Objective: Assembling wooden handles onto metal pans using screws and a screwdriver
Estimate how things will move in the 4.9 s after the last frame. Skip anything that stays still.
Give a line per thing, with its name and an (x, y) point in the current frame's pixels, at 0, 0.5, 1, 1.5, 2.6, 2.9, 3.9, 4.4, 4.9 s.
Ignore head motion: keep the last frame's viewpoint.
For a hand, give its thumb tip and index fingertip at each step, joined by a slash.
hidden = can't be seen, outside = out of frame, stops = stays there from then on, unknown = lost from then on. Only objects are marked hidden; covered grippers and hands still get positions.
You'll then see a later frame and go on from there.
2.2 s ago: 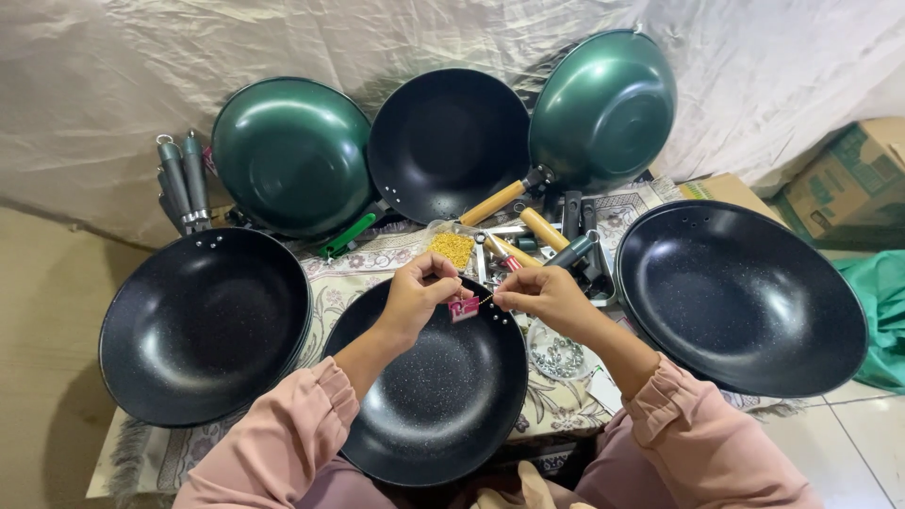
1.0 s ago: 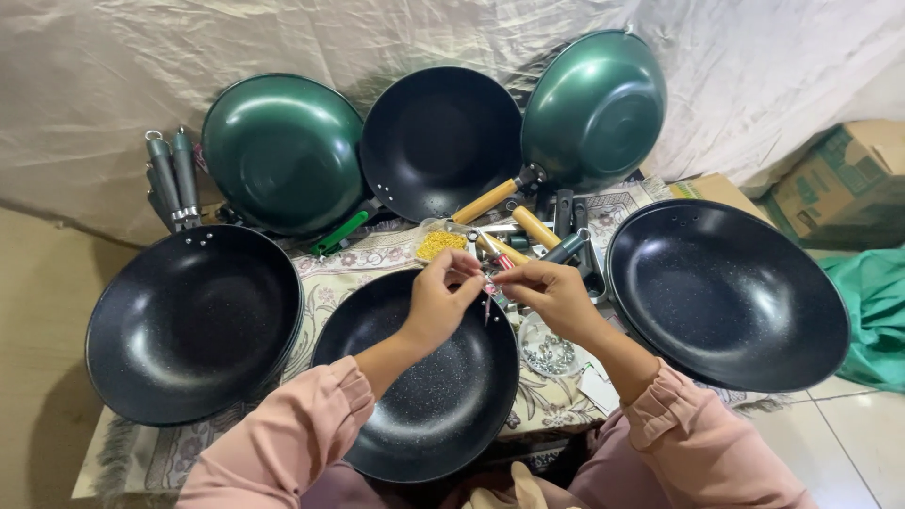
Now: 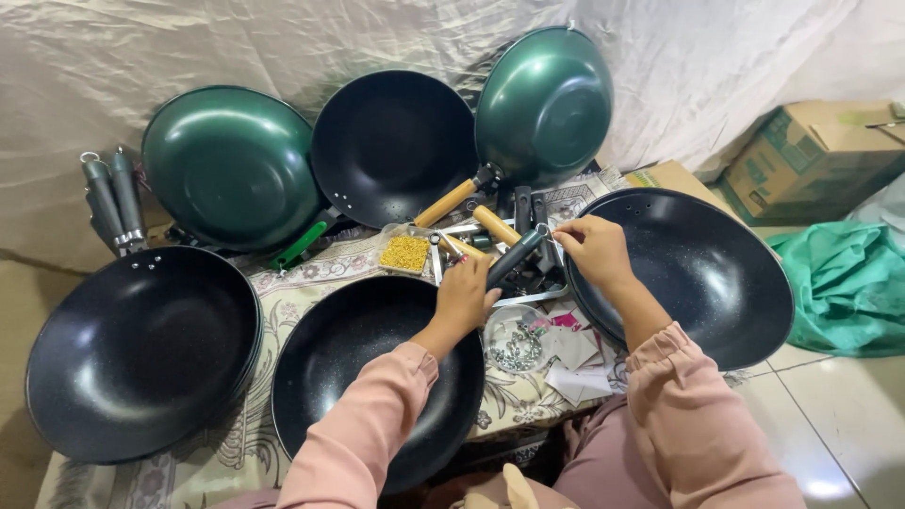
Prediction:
black speckled wok with dark green handle: (378, 385) (365, 392) (363, 379) stops
left hand: (498, 295)/(491, 258) (476, 301)/(471, 281) (513, 272)/(501, 252) (539, 251)/(530, 232) (540, 241)/(535, 237) (542, 246)/(534, 244) (542, 246)/(538, 244) (543, 249)/(541, 240) (546, 239)/(543, 239)
right hand: (556, 238)/(559, 236) (560, 235)/(560, 233) (551, 233)/(550, 232) (548, 241)/(549, 240) (548, 240)/(542, 242) (548, 243)/(542, 247) stops

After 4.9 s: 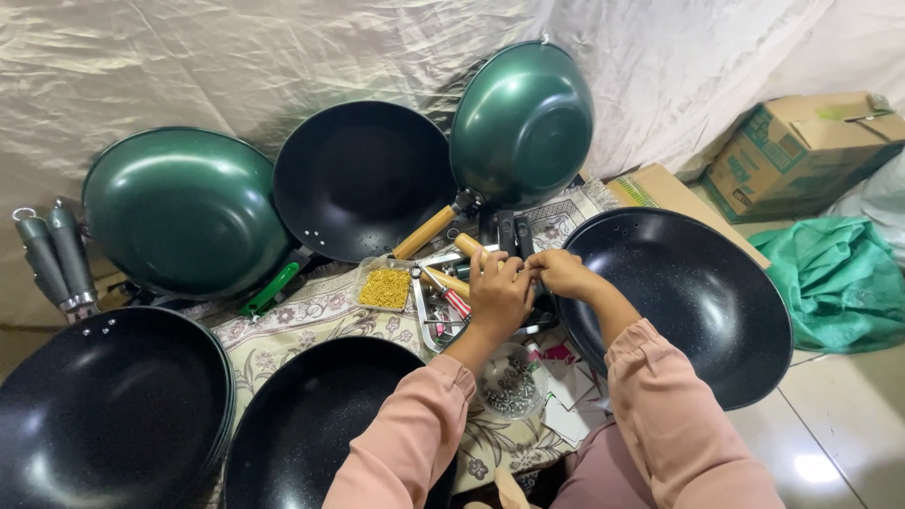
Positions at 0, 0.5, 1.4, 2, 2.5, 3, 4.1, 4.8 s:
right hand: (533, 273)/(529, 283) (536, 272)/(525, 278) (533, 268)/(522, 270) (539, 269)/(532, 260) (534, 266)/(527, 258) (534, 269)/(525, 250) (521, 266)/(521, 263) (523, 265)/(525, 261)

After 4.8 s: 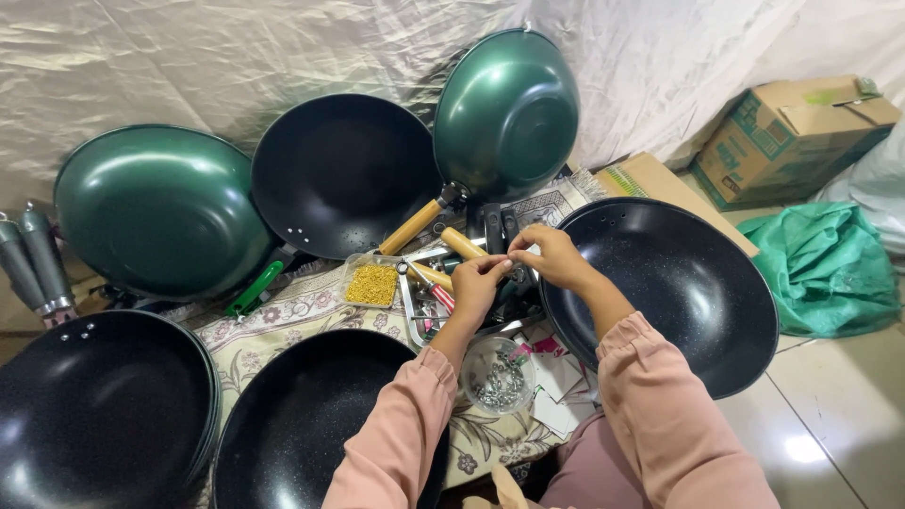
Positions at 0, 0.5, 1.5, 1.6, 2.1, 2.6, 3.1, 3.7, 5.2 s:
right hand: (511, 258)/(513, 254) (509, 270)/(496, 243) (516, 264)/(515, 262) (514, 265)/(514, 263) (510, 267)/(512, 261) (508, 264)/(511, 259) (506, 271)/(515, 267) stops

